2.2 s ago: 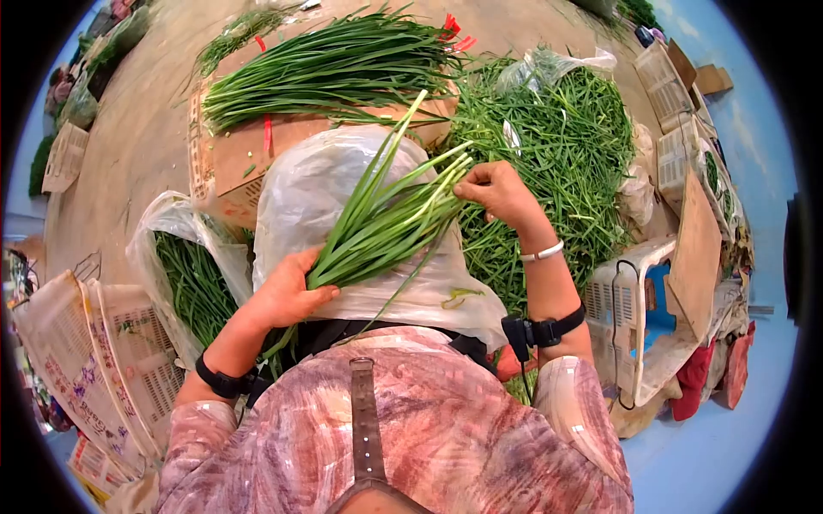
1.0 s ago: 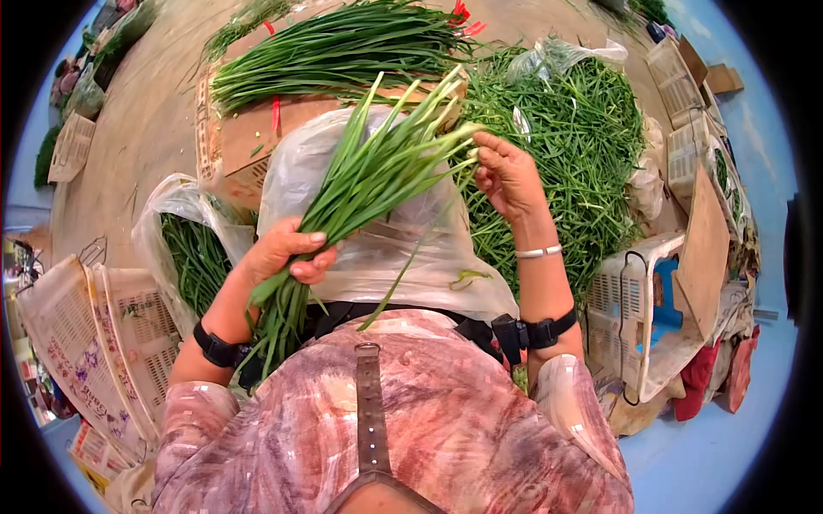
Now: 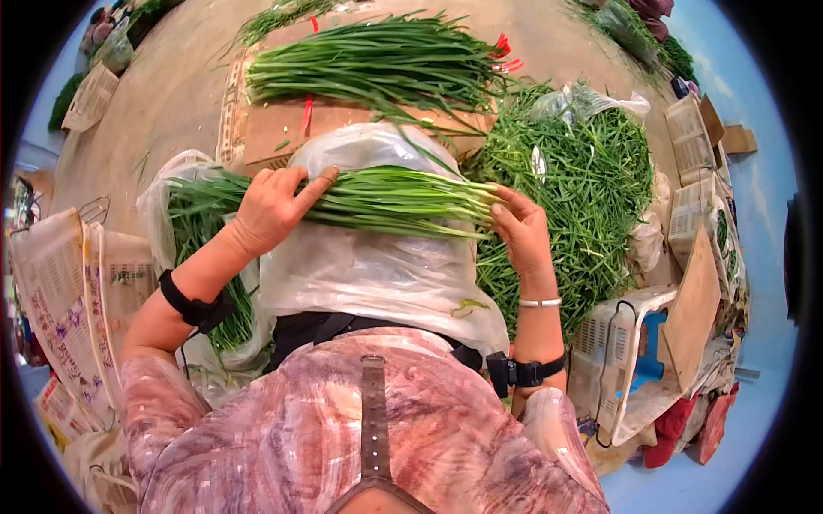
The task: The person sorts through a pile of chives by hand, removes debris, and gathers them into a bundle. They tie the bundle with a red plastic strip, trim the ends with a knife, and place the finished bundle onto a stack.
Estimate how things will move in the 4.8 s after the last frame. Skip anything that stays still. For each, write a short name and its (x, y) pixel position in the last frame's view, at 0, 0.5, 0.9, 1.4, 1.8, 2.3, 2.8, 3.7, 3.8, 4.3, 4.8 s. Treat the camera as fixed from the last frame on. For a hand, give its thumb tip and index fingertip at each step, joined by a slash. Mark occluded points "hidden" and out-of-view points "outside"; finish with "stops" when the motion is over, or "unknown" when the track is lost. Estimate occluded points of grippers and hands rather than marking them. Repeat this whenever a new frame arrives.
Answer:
small handful of chives: (360, 199) (344, 209) (345, 211) (346, 199) (345, 205) (344, 207) (353, 200) (351, 204) (350, 205) (224, 126) (539, 67)
left hand: (298, 188)/(332, 160) (296, 200)/(316, 170) (301, 199)/(315, 171) (292, 184)/(317, 148) (283, 191)/(309, 146) (287, 193)/(310, 148) (290, 193)/(318, 146) (295, 188)/(316, 146) (292, 190)/(315, 145) (303, 131)/(351, 66) (385, 97)/(431, 23)
right hand: (497, 201)/(492, 178) (456, 173)/(468, 158) (489, 155)/(482, 160) (517, 200)/(520, 189) (449, 262)/(447, 243) (448, 245)/(442, 237) (456, 195)/(464, 171) (507, 233)/(505, 229) (535, 238)/(535, 236) (336, 207)/(356, 110) (535, 24)/(512, 9)

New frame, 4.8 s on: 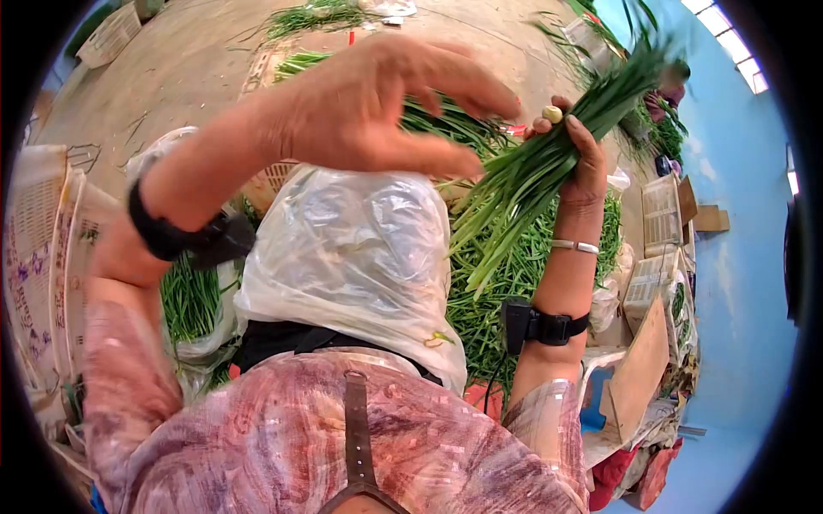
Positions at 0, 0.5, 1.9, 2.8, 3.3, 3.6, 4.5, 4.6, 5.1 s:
small handful of chives: (556, 152) (457, 150) (434, 14) (491, 170) (424, 238) (387, 185) (324, 56) (324, 56) hidden
large bundle of chives: (437, 122) (437, 122) (437, 122) (437, 122) (437, 122) (437, 122) (437, 122) (437, 122) (330, 52)
left hand: (468, 168)/(512, 116) (426, 224)/(468, 240) (409, 62)/outside (416, 185)/(421, 153) (374, 210)/(377, 196) (345, 164)/(348, 153) (322, 81)/(333, 57) (323, 80)/(333, 56) (315, 99)/(339, 43)
right hand: (565, 116)/(549, 95) (481, 114)/(461, 99) (379, 44)/(388, 25) (507, 159)/(495, 134) (483, 255)/(518, 213) (388, 207)/(398, 155) (347, 61)/(345, 55) stops

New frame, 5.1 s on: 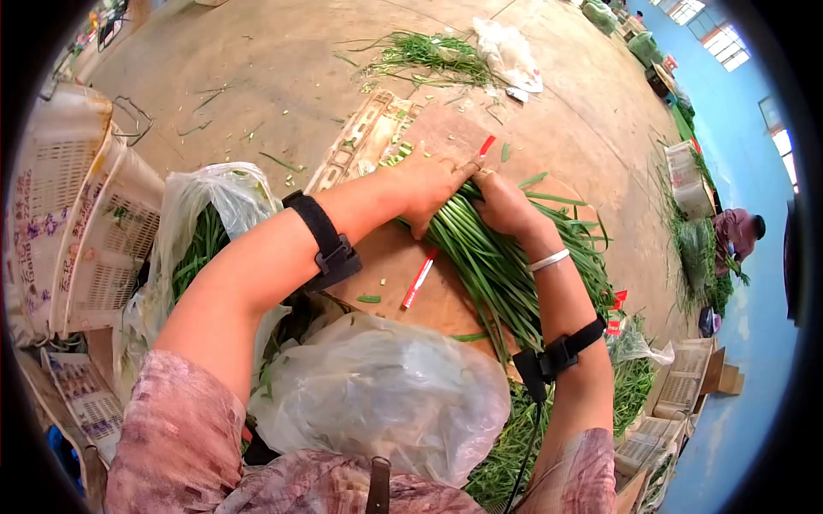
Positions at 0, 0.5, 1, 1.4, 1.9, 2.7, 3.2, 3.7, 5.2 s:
large bundle of chives: (482, 251) (488, 252) (486, 237) (535, 248) (514, 246) (536, 259) (535, 263) (523, 273) (524, 265)
red plastic strip: (420, 272) (420, 272) (425, 264) (425, 272) (444, 240) (461, 248) (463, 203) (447, 264) (445, 278)
left hand: (419, 228)/(477, 157) (423, 224)/(462, 177) (426, 222)/(459, 179) (421, 226)/(471, 184) (426, 225)/(476, 183) (448, 245)/(485, 216) (469, 192)/(469, 194) (441, 227)/(446, 221) (451, 247)/(448, 201)
right hand: (480, 192)/(474, 178) (475, 189)/(475, 190) (482, 133)/(491, 136) (464, 220)/(463, 207) (428, 281)/(429, 274) (470, 218)/(473, 215) (470, 225)/(472, 226) (464, 226)/(466, 227) (455, 244)/(459, 242)

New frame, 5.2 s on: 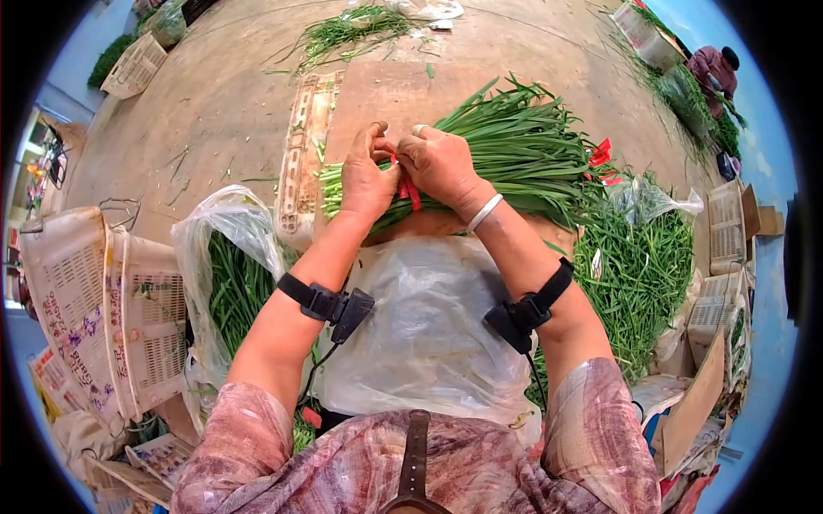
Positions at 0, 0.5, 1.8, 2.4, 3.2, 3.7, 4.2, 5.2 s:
large bundle of chives: (482, 148) (482, 146) (495, 149) (483, 148) (484, 154) (480, 153) (476, 152) (468, 167)
left hand: (404, 158)/(383, 125) (400, 155)/(384, 135) (389, 153)/(380, 140) (413, 197)/(422, 192) (393, 167)/(392, 156) (386, 152)/(393, 157) (400, 166)/(388, 139) (398, 224)/(409, 226)
right hand: (401, 152)/(404, 149) (405, 161)/(407, 151) (413, 168)/(411, 167) (391, 153)/(394, 152) (415, 191)/(421, 172) (411, 193)/(424, 181) (422, 187)/(430, 183) (393, 157)/(385, 144)

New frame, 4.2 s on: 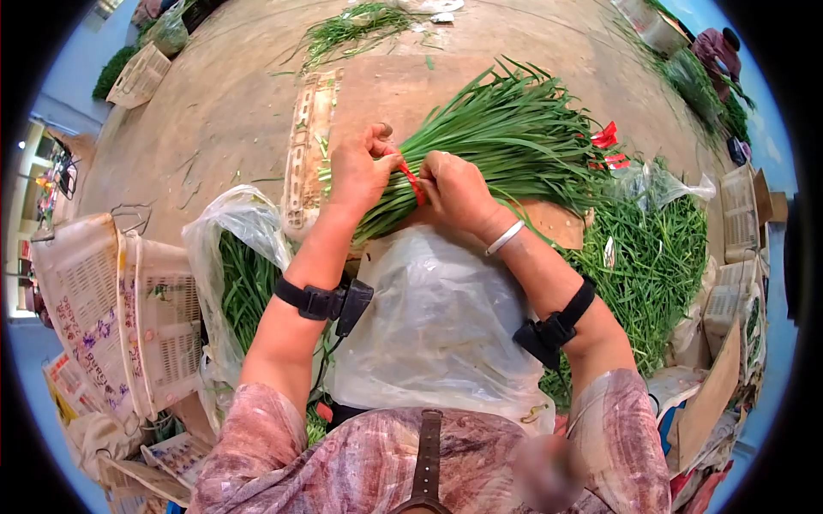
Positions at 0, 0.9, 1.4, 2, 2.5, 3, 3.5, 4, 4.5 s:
large bundle of chives: (476, 139) (469, 155) (450, 155) (439, 202) (434, 166) (414, 164) (389, 167) (389, 171) (386, 174)
red plastic strip: (411, 180) (412, 181) (344, 120) (459, 197) (470, 202) hidden hidden hidden hidden
knife with wooden handle: hidden (608, 258) (608, 258) (608, 258) (609, 264) (662, 312) (588, 238) (555, 211) (540, 204)
left hand: (400, 156)/(387, 131) (400, 214)/(411, 217) (293, 141)/(298, 90) (492, 197)/(520, 134) (504, 222)/(535, 133) (494, 219)/(518, 129) (492, 197)/(500, 153) (493, 199)/(502, 150) (492, 194)/(501, 156)
right hand: (423, 177)/(430, 173) (394, 148)/(385, 136) (347, 114)/(365, 114) (571, 330)/(567, 338) (564, 317)/(581, 317) (638, 338)/(629, 335) (576, 312)/(580, 301) (549, 289)/(564, 277) (534, 279)/(551, 272)

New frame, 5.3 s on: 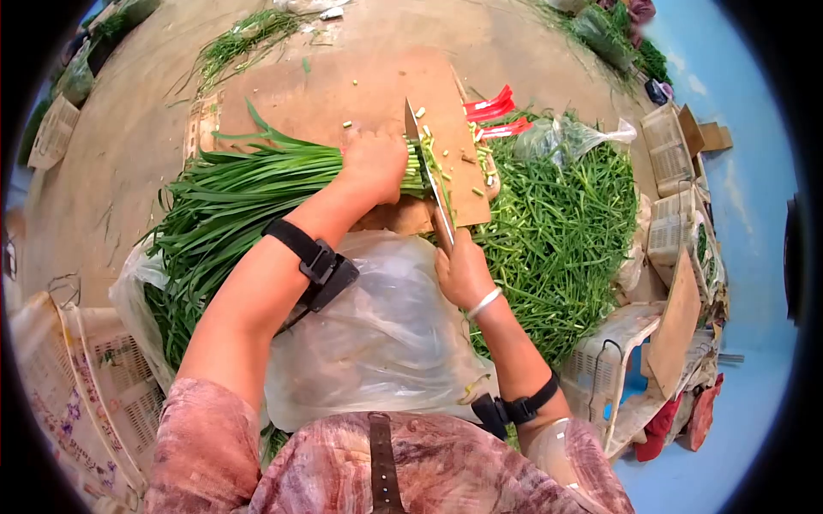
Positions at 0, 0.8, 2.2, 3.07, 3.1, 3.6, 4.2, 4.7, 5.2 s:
large bundle of chives: (283, 186) (285, 185) (358, 305) (665, 420) (666, 408) (127, 394) hidden outside outside
red plastic strip: hidden hidden (327, 248) (684, 414) (690, 408) hidden hidden hidden outside
knife with wooden handle: (428, 177) (481, 194) hidden hidden hidden hidden hidden hidden hidden
left hand: (384, 185)/(384, 146) (387, 189)/(387, 145) (380, 157)/outside (650, 462)/(691, 401) (648, 458)/(688, 400) unknown
right hand: (438, 246)/(451, 241) (471, 259)/(480, 259) (553, 330)/(589, 288) (637, 437)/(667, 392) (636, 435)/(667, 390) unknown

